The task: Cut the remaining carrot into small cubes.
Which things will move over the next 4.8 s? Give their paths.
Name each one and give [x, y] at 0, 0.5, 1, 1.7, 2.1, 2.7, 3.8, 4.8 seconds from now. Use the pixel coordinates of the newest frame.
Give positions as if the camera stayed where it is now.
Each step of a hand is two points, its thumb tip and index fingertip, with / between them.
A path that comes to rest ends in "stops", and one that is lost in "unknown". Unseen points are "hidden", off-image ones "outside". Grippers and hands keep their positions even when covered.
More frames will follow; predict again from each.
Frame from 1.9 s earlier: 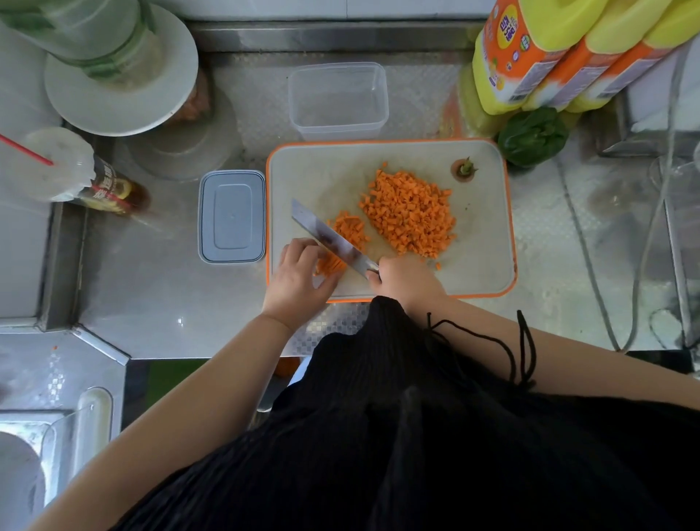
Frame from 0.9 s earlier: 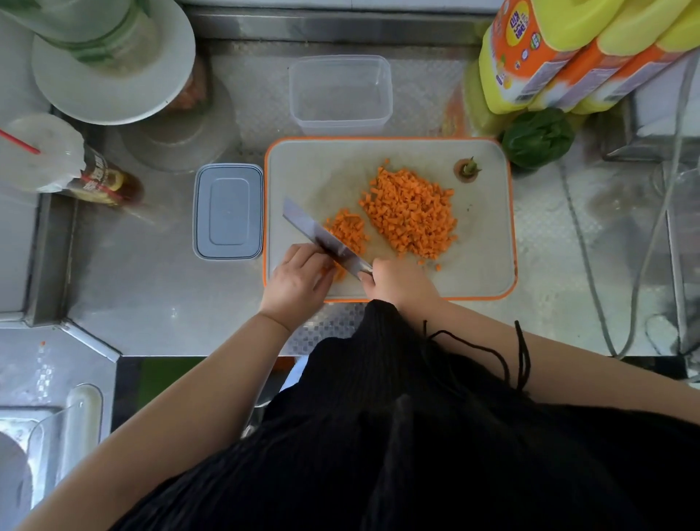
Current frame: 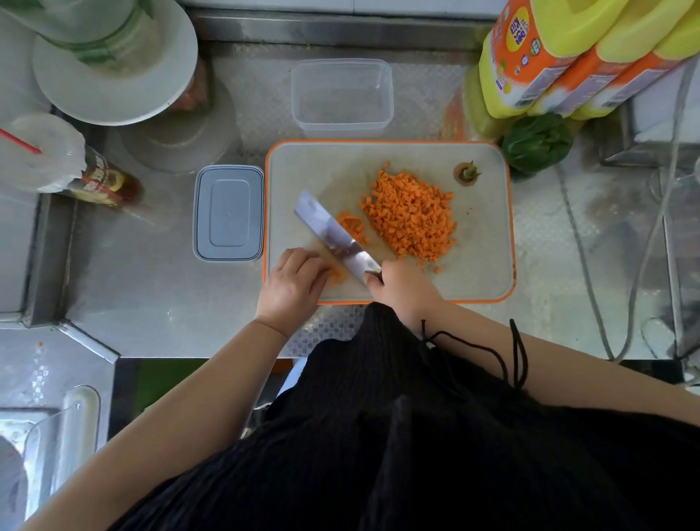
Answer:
steel cleaver with black handle: [338, 238] [321, 252] [327, 241] [317, 241] [315, 253] [316, 231] [400, 217] [388, 225]
pile of diced carrot: [409, 215] [409, 215] [409, 215] [409, 215] [409, 215] [409, 215] [409, 215] [432, 217]
left hand: [324, 267]/[322, 267] [321, 268]/[321, 268] [319, 271]/[318, 270] [315, 275]/[317, 272] [312, 276]/[313, 275] [314, 272]/[313, 273] [341, 224]/[342, 217] [262, 216]/[270, 204]
right hand: [367, 273]/[386, 288] [367, 290]/[369, 298] [356, 273]/[375, 288] [346, 277]/[360, 288] [349, 282]/[366, 296] [340, 265]/[353, 277] [413, 260]/[431, 278] [406, 259]/[414, 281]

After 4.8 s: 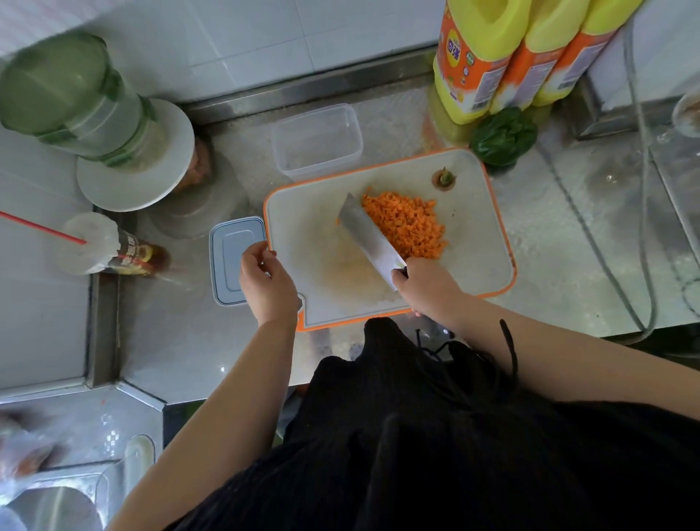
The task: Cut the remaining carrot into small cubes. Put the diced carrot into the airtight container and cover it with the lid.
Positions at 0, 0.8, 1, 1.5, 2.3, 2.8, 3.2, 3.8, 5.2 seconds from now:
steel cleaver with black handle: [374, 241] [405, 209] [403, 205] [378, 237] [445, 253] [471, 225] [470, 218] [463, 222] [379, 221]
clear plastic container: [317, 141] [307, 135] [292, 153] [301, 224] [296, 219] stops
pile of diced carrot: [407, 224] [385, 208] [385, 208] [385, 208] [400, 213] [411, 231] [411, 231] [405, 224] [392, 235]
left hand: [261, 256]/[268, 244] [295, 170]/[291, 166] [267, 174]/[247, 158] [261, 212]/[250, 195] [419, 252]/[413, 220] [379, 209]/[375, 216] [377, 229]/[380, 194] [398, 236]/[364, 207] [378, 225]/[372, 202]
right hand: [398, 268]/[409, 287] [418, 249]/[431, 263] [417, 246]/[437, 262] [409, 262]/[433, 255] [451, 282]/[486, 266] [491, 256]/[494, 266] [504, 235]/[505, 253] [494, 239]/[497, 256] [377, 206]/[383, 231]

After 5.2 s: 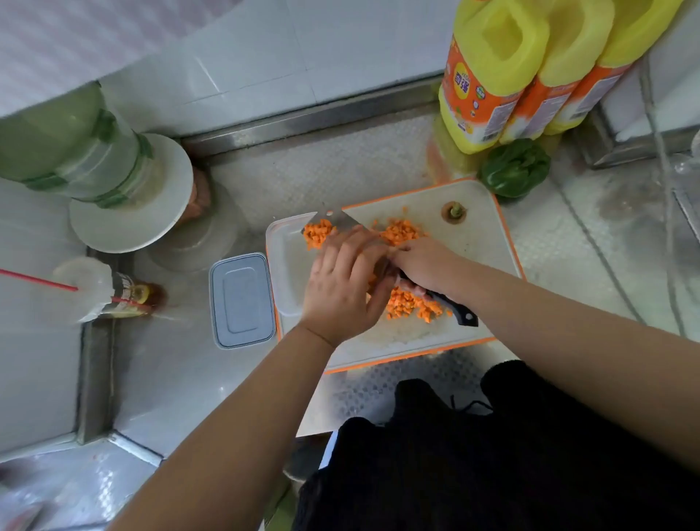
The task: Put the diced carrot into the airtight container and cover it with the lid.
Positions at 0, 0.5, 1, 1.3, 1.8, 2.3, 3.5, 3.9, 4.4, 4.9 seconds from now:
steel cleaver with black handle: [388, 263] [359, 268] [362, 261] [382, 240] [456, 234] [458, 228] [423, 241] [360, 257] [365, 266] [358, 260]
pile of diced carrot: [402, 279] [405, 285] [405, 285] [405, 285] [405, 285] [412, 277] [401, 271] [366, 280] [406, 293] [406, 293]
left hand: [388, 270]/[381, 245] [341, 247]/[337, 247] [307, 274]/[313, 232] [305, 273]/[297, 263] [367, 244]/[371, 211] [390, 221]/[372, 208] [337, 294]/[329, 300] [341, 280]/[322, 258] [353, 259]/[351, 254] [297, 246]/[298, 249]
right hand: [385, 247]/[392, 274] [362, 244]/[374, 269] [386, 246]/[385, 256] [414, 237]/[429, 265] [468, 247]/[467, 236] [497, 241]/[492, 252] [451, 257]/[454, 266] [390, 259]/[387, 274] [371, 250]/[373, 265] [391, 247]/[398, 263]

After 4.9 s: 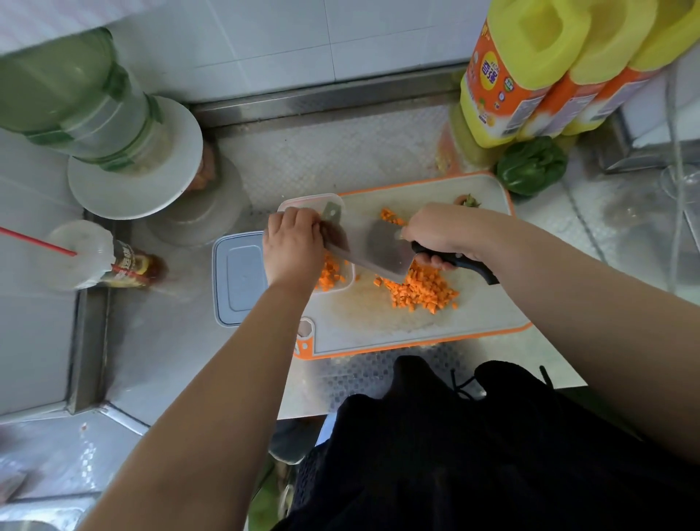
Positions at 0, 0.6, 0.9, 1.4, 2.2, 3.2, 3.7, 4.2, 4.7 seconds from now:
steel cleaver with black handle: [374, 245] [415, 208] [474, 227] [473, 255] [450, 238] [376, 256] [379, 243] [389, 224] [467, 236]
pile of diced carrot: [418, 286] [418, 286] [418, 286] [428, 278] [425, 265] [414, 292] stops
left hand: [311, 226]/[309, 230] [317, 236]/[315, 234] [426, 238]/[423, 206] [415, 233]/[407, 219] [376, 229]/[379, 210] [352, 225]/[345, 230] [317, 258]/[329, 214] [323, 259]/[313, 238] [363, 239]/[356, 202]
right hand: [409, 234]/[416, 250] [454, 217]/[457, 242] [506, 253]/[509, 275] [505, 271]/[506, 294] [474, 257]/[476, 266] [400, 242]/[398, 252] [413, 236]/[417, 260] [432, 222]/[440, 248] [502, 254]/[511, 277]

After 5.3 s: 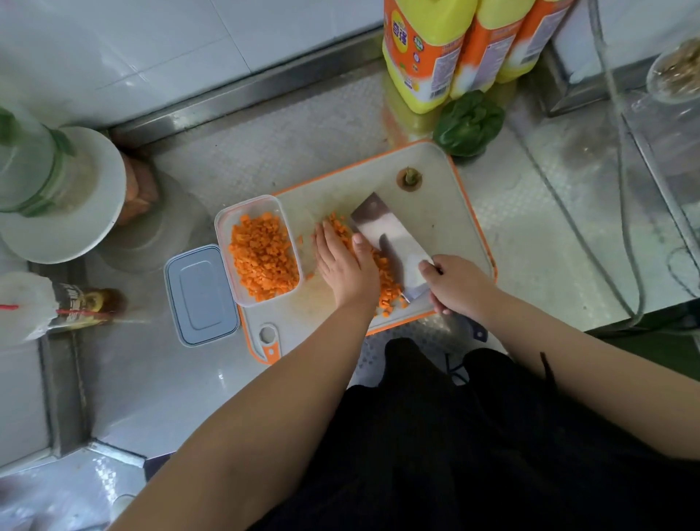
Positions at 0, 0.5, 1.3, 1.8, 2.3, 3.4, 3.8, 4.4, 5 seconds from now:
steel cleaver with black handle: [394, 246] [388, 238] [331, 251] [322, 256] [328, 233] [383, 292] [377, 254] [330, 297] [340, 298]
clear plastic container: [259, 251] [259, 251] [259, 251] [259, 251] [259, 251] [258, 248] [246, 242] [238, 234] [237, 238]
pile of diced carrot: [377, 270] [377, 258] [197, 284] [170, 295] [170, 295] [248, 264] [237, 258] [226, 246] [229, 249]
left hand: [354, 234]/[327, 224] [349, 210]/[334, 205] [324, 250]/[312, 237] [297, 234]/[297, 237] [252, 248]/[255, 243] [280, 305]/[280, 293] [254, 302]/[261, 293] [244, 286]/[248, 280] [240, 293]/[242, 284]
right hand: [422, 259]/[429, 282] [402, 245]/[402, 264] [333, 243]/[332, 255] [318, 232]/[326, 251] [357, 222]/[359, 239] [422, 294]/[441, 285] [409, 255]/[432, 253] [363, 288]/[386, 287] [375, 295]/[399, 291]

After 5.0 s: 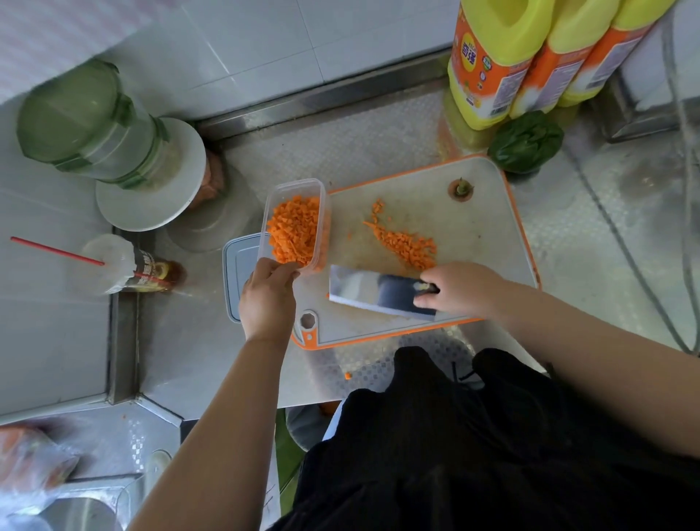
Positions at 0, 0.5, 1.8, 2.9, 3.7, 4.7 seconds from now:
steel cleaver with black handle: [383, 292] [379, 284] [420, 234] [408, 230] [342, 218] [412, 240]
left hand: [290, 277]/[292, 269] [287, 275]/[289, 267] [359, 249]/[347, 224] [402, 227]/[389, 211] [282, 216]/[287, 225] [324, 254]/[310, 231]
right hand: [416, 294]/[441, 293] [413, 292]/[432, 298] [469, 247]/[461, 239] [416, 266]/[419, 286] [370, 237]/[384, 269] [441, 249]/[448, 262]

